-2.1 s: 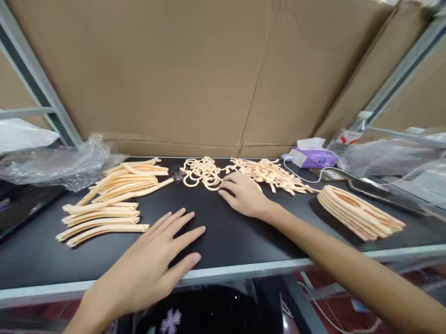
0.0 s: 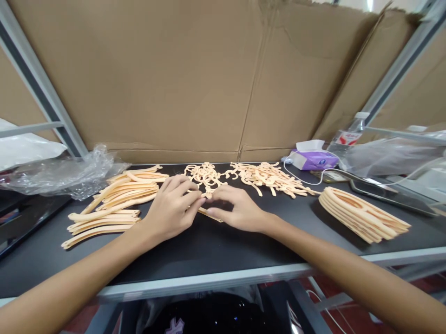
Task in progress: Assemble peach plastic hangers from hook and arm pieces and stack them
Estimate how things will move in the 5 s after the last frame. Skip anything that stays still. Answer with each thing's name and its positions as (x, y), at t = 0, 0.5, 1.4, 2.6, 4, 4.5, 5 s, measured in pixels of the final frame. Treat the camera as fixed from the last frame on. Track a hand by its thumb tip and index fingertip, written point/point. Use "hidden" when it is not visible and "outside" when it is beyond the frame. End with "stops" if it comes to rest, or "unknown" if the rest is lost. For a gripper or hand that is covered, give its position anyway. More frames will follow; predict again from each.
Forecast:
peach plastic hanger arm: (210, 214) (217, 197) (219, 193) (221, 177) (218, 198) (218, 191) (218, 192)
peach plastic hanger hook: (208, 194) (206, 194) (205, 202) (205, 207) (197, 185) (189, 172) (192, 182)
left hand: (201, 198)/(202, 201) (200, 195)/(201, 198) (200, 199)/(207, 199) (198, 204)/(209, 203) (205, 196)/(199, 192) (197, 187)/(190, 182) (199, 190)/(194, 188)
right hand: (207, 213)/(207, 207) (221, 197)/(218, 201) (223, 193)/(222, 197) (222, 183)/(215, 180) (224, 195)/(209, 198) (223, 195)/(218, 193) (226, 196)/(219, 194)

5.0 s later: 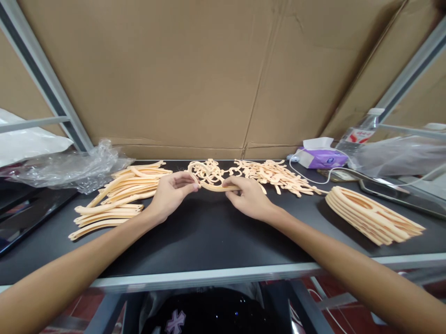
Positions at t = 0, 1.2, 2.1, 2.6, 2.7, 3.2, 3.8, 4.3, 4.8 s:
peach plastic hanger arm: (222, 188) (214, 193) (216, 192) (214, 195) (215, 195) (214, 197) (221, 195) stops
peach plastic hanger hook: (195, 178) (196, 186) (200, 196) (199, 205) (201, 202) (202, 195) (203, 199) (205, 201) (208, 202)
left hand: (203, 187)/(198, 184) (210, 196)/(205, 193) (204, 196)/(205, 196) (206, 200)/(207, 201) (206, 199)/(209, 199) (208, 199)/(210, 200) (209, 204)/(211, 207) (207, 207)/(211, 209) (209, 207)/(213, 211)
right hand: (229, 193)/(222, 191) (220, 194)/(213, 192) (220, 192)/(217, 190) (223, 193)/(219, 193) (223, 194)/(220, 193) (222, 198)/(221, 198) (224, 196)/(216, 195) (222, 195)/(218, 196) (221, 198)/(217, 199)

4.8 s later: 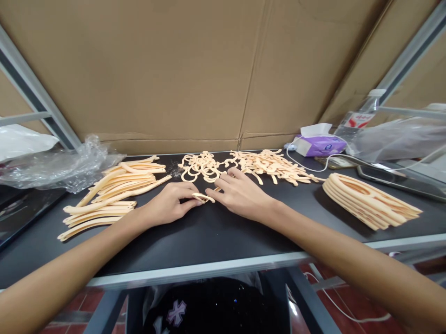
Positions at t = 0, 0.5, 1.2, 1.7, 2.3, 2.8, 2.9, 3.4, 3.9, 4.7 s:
peach plastic hanger arm: (215, 191) (208, 199) (208, 203) (207, 205) (208, 205) (206, 206) (206, 207) (209, 206) (211, 200) (204, 200)
peach plastic hanger hook: (202, 196) (205, 185) (206, 184) (206, 182) (206, 181) (204, 184) (204, 185) (204, 198) (201, 211) (200, 192)
left hand: (203, 202)/(208, 204) (203, 201)/(205, 207) (204, 204)/(206, 208) (204, 207)/(203, 210) (205, 207)/(204, 210) (202, 213)/(202, 211) (201, 212)/(202, 213) (202, 213)/(203, 216) (199, 205)/(202, 212) (197, 201)/(183, 210)
right hand: (215, 192)/(212, 192) (215, 194)/(211, 195) (215, 197)/(211, 198) (213, 201)/(209, 201) (213, 201)/(209, 201) (213, 200)/(210, 201) (214, 200)/(210, 201) (215, 199)/(215, 204) (216, 195)/(217, 199) (212, 194)/(214, 196)

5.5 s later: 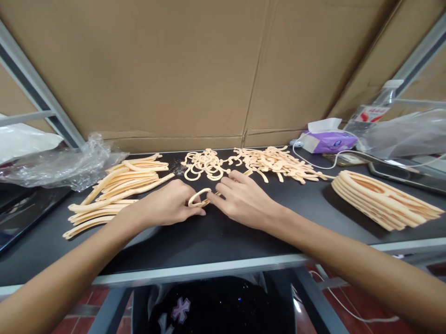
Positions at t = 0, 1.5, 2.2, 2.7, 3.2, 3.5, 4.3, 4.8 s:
peach plastic hanger arm: (204, 203) (213, 194) (206, 191) stops
left hand: (204, 210)/(184, 213) (202, 209)/(191, 215) (195, 202)/(187, 211) (191, 202)/(184, 212) (192, 203)/(183, 212) (192, 202)/(182, 211) (190, 204)/(180, 211) (188, 200)/(180, 208)
right hand: (214, 195)/(215, 196) (216, 192)/(213, 194) (209, 186)/(213, 191) (210, 187)/(212, 191) (210, 189)/(211, 192) stops

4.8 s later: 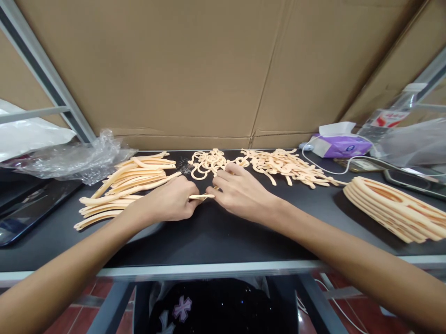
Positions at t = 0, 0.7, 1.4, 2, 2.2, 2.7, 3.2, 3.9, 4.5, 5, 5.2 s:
peach plastic hanger arm: (213, 189) (205, 193) (207, 172) (177, 172) (190, 173) (159, 146) (142, 141) (189, 183) (195, 186) hidden hidden
peach plastic hanger hook: (201, 197) (194, 187) (194, 141) (169, 148) (176, 146) (202, 134) (192, 133) (203, 174) (206, 175) (199, 159) (193, 152)
peach plastic hanger arm: (105, 216) (105, 216) (105, 216) (105, 216) (105, 216) (105, 216) (105, 216) (200, 192) (214, 190) (213, 179) (210, 178)
left hand: (195, 198)/(187, 206) (200, 197)/(188, 203) (210, 185)/(209, 178) (200, 167)/(197, 170) (201, 173)/(194, 179) (186, 165)/(195, 157) (173, 155)/(182, 149) (193, 183)/(196, 185) (198, 189)/(192, 199) (203, 183)/(195, 194) (201, 181)/(191, 190)
right hand: (214, 188)/(219, 194) (213, 188)/(216, 191) (213, 175)/(209, 178) (222, 165)/(216, 155) (220, 170)/(216, 167) (195, 210)/(192, 203) (135, 261)/(133, 224) (206, 201)/(199, 192) (220, 189)/(222, 195) (220, 180)/(216, 181) (214, 178)/(214, 182)

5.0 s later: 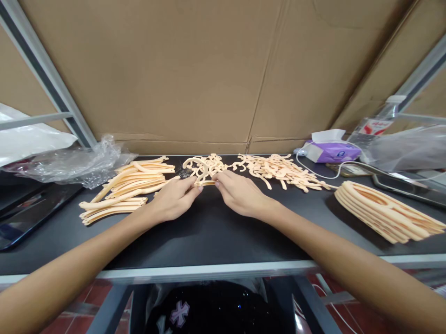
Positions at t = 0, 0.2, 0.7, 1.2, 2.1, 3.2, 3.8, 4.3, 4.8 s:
peach plastic hanger hook: (197, 164) (192, 157) (189, 159) (165, 180) (175, 187) (188, 182) (185, 179) (183, 166) (184, 179)
peach plastic hanger arm: (210, 183) (208, 183) (205, 184) (205, 181) (202, 194) (208, 194) (210, 188) (211, 186) (203, 193)
left hand: (201, 187)/(193, 197) (199, 185)/(189, 194) (199, 183)/(190, 195) (198, 181)/(184, 194) (190, 196)/(182, 206) (189, 194)/(181, 203) (193, 194)/(190, 190) (190, 175)/(187, 200) (189, 184)/(181, 199)
right hand: (217, 184)/(213, 185) (212, 183)/(211, 186) (204, 191)/(205, 194) (208, 184)/(208, 188) (207, 197)/(212, 196) (205, 202)/(211, 197) (214, 192)/(217, 191) (216, 190)/(220, 191) (211, 195)/(214, 195)

